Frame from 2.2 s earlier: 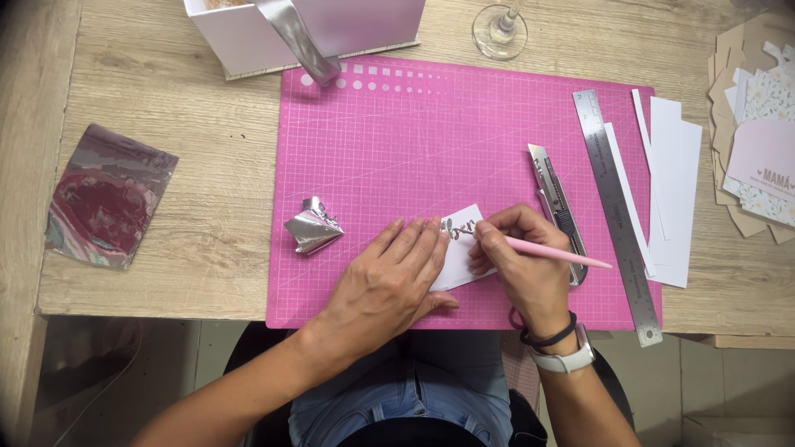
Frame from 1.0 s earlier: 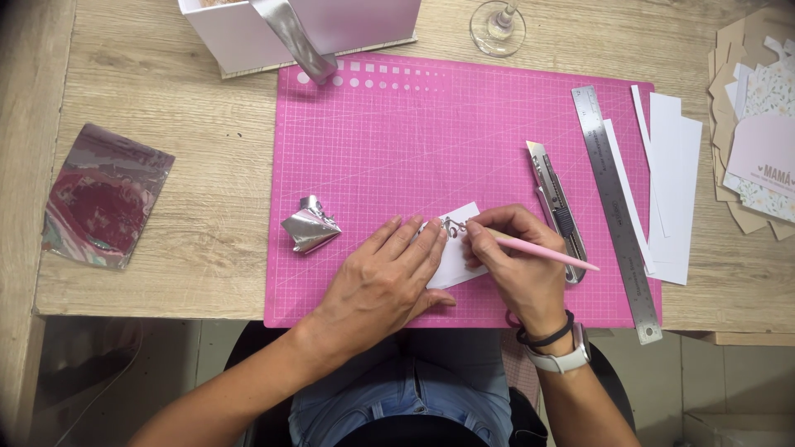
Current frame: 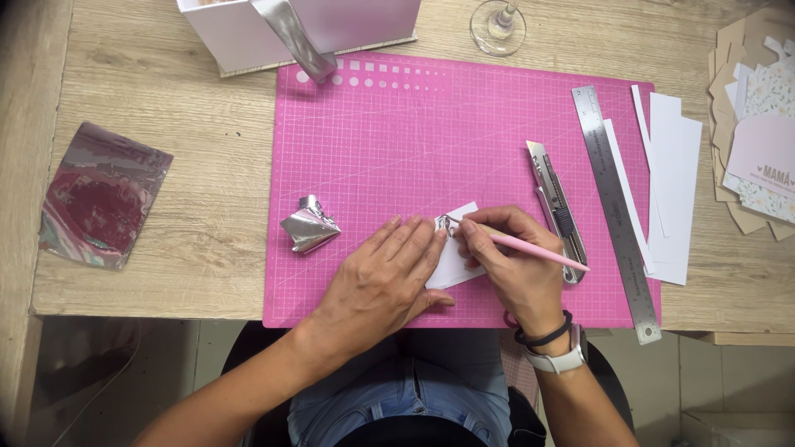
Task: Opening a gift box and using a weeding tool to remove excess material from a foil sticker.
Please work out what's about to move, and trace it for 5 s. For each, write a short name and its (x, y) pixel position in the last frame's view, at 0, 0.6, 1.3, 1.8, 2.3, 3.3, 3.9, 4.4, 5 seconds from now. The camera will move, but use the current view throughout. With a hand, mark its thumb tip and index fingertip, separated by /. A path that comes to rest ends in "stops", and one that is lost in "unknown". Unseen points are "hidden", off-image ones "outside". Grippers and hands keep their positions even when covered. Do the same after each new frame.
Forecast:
pink weeding tool: (522, 245) (525, 244) (520, 235) (525, 216) (524, 205) (538, 253) (528, 263) (532, 257) (532, 256)
right hand: (463, 224)/(466, 218) (465, 223)/(467, 223) (463, 219)/(464, 212) (465, 205)/(469, 214) (452, 198)/(453, 202) (471, 235)/(478, 230) stops

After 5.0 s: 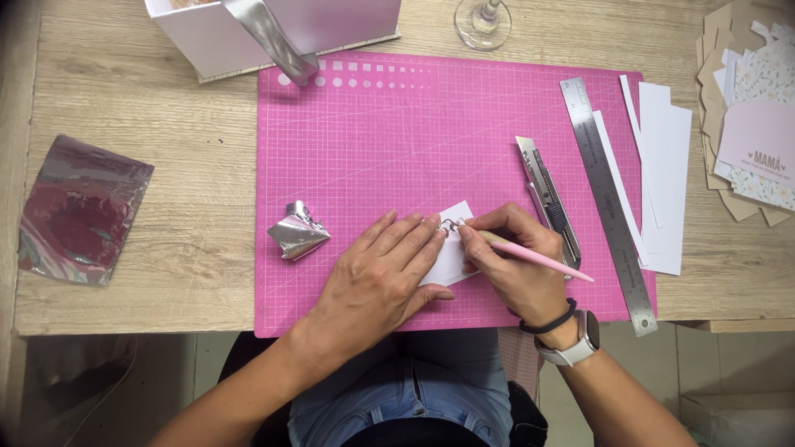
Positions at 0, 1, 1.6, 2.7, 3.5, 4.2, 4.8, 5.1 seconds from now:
pink weeding tool: (525, 253) (520, 258) (520, 256) (502, 240) (477, 215) (352, 233) (558, 217) (587, 220)
white sheet with foil name sticker: (446, 247) (446, 248) (447, 248) (448, 250) (447, 252) (452, 265) (452, 250) (453, 248)
left hand: (453, 291)/(444, 233) (453, 288)/(445, 232) (454, 289)/(445, 233) (450, 291)/(442, 232) (449, 295)/(441, 234) (445, 289)/(440, 245) (443, 297)/(443, 236) (435, 287)/(433, 241)
right hand: (461, 231)/(468, 229) (457, 232)/(466, 231) (458, 231)/(468, 232) (462, 215)/(460, 203) (446, 205)/(452, 189) (305, 232)/(296, 208) (518, 207)/(489, 199) (536, 213)/(516, 193)

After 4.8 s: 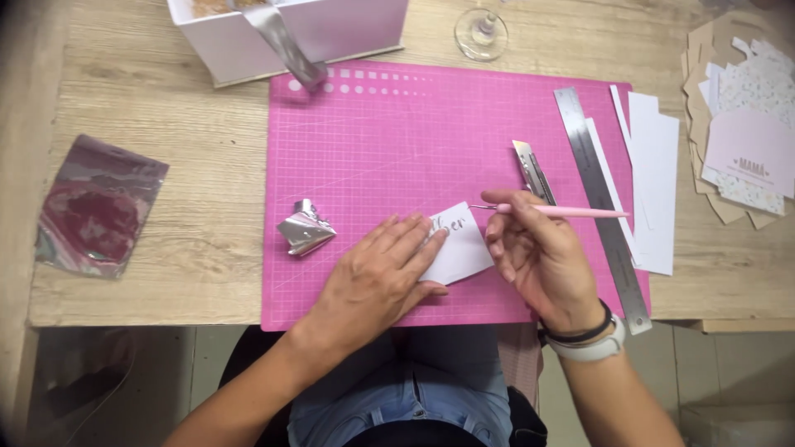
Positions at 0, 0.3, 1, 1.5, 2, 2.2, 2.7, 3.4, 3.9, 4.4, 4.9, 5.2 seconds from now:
pink weeding tool: (553, 211) (580, 215) (540, 258) (530, 254) (534, 258) (533, 257) (520, 271) (556, 206) (377, 221) (525, 178) (457, 313) (485, 272)
left hand: (444, 291)/(444, 232) (437, 280)/(434, 236) (455, 275)/(452, 227) (457, 282)/(454, 230) (462, 280)/(455, 227) (462, 280)/(455, 228) (462, 277)/(454, 226) (436, 292)/(453, 241) (428, 322)/(421, 278) (423, 320)/(419, 276) stops
right hand: (515, 202)/(487, 195) (533, 209)/(513, 190) (479, 231)/(483, 222) (471, 231)/(475, 222) (477, 231)/(482, 233) (478, 228)/(482, 231) (468, 235)/(475, 237) (512, 192)/(498, 196) (331, 233)/(333, 227) (457, 171)/(449, 150) (421, 333)/(419, 270) (448, 312)/(455, 236)

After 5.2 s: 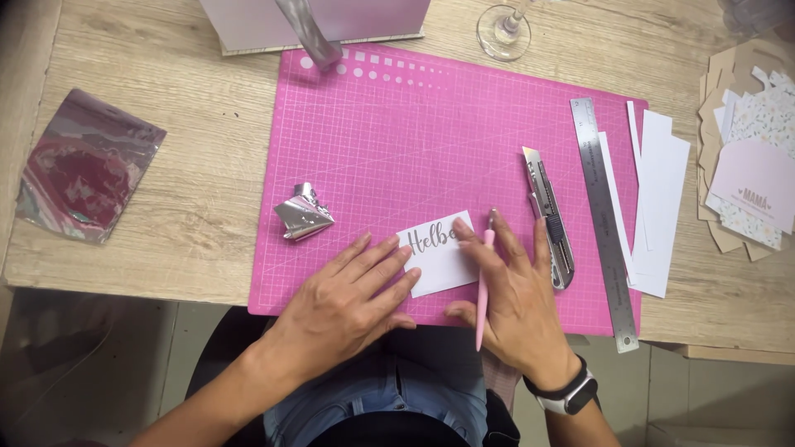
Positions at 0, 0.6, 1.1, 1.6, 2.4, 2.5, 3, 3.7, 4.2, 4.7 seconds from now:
pink weeding tool: (484, 279) (578, 191) (572, 212) stops
curled yellow backing paper: hidden hidden outside (292, 267) (412, 243) (345, 209) (234, 168) stops
clear transfer tape: hidden hidden hidden hidden (433, 272) (448, 313) (428, 256) (441, 232) (439, 222) (439, 222)
left hand: (415, 319)/(416, 272) (413, 311)/(417, 258) outside (286, 271)/(281, 277) (387, 240)/(390, 238) (271, 192)/(282, 193) (369, 280)/(349, 156) (408, 220)/(401, 213) (395, 226)/(412, 199) (418, 262)/(434, 234)
right hand: (443, 316)/(457, 239) (574, 211)/(598, 220) (451, 277)/(458, 258) (461, 286)/(443, 261) (439, 300)/(450, 295) (494, 315)/(500, 322) (487, 275)/(505, 262) (485, 241)/(493, 230) (479, 237)/(488, 231) (486, 236)/(491, 228)

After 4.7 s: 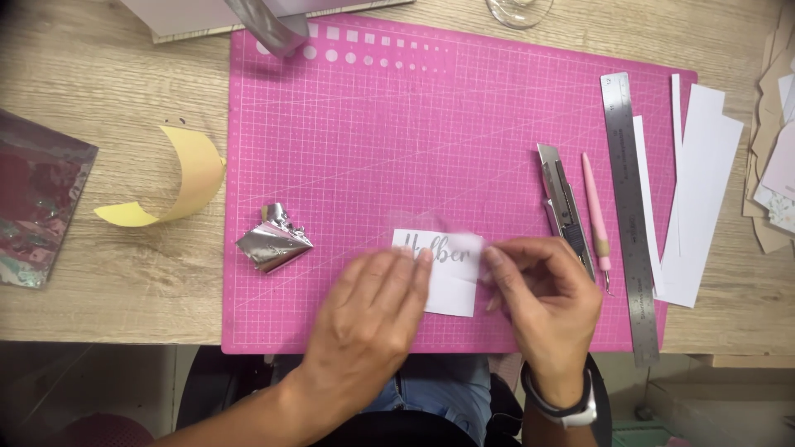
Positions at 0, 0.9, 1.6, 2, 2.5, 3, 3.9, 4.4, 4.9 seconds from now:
pink weeding tool: (596, 220) (681, 273) (536, 326) (530, 330) (525, 329) (535, 323) (532, 326) (416, 262) (388, 245)
white sheet with foil name sticker: (436, 273) (442, 276) (443, 275) (443, 275) (444, 274) (444, 274) (445, 275) (457, 296) (457, 294)
clear transfer tape: (435, 243) (419, 225) (418, 224) (418, 223) (420, 223) (421, 222) (422, 222) (425, 228) (428, 235)
left hand: (411, 290)/(429, 259) (418, 266)/(431, 243) (429, 270)/(435, 243) (429, 270)/(433, 242) (427, 268)/(433, 242) (429, 268)/(435, 240) (430, 269)/(437, 241) (423, 270)/(437, 253) (421, 277)/(440, 254)
right hand: (490, 261)/(497, 251) (670, 264)/(689, 252) (460, 282)/(472, 276) (475, 285)/(474, 279) (473, 280)/(471, 276) (487, 280)/(481, 275) (482, 284)/(479, 277) (339, 282)/(335, 260) (309, 260)/(309, 238)

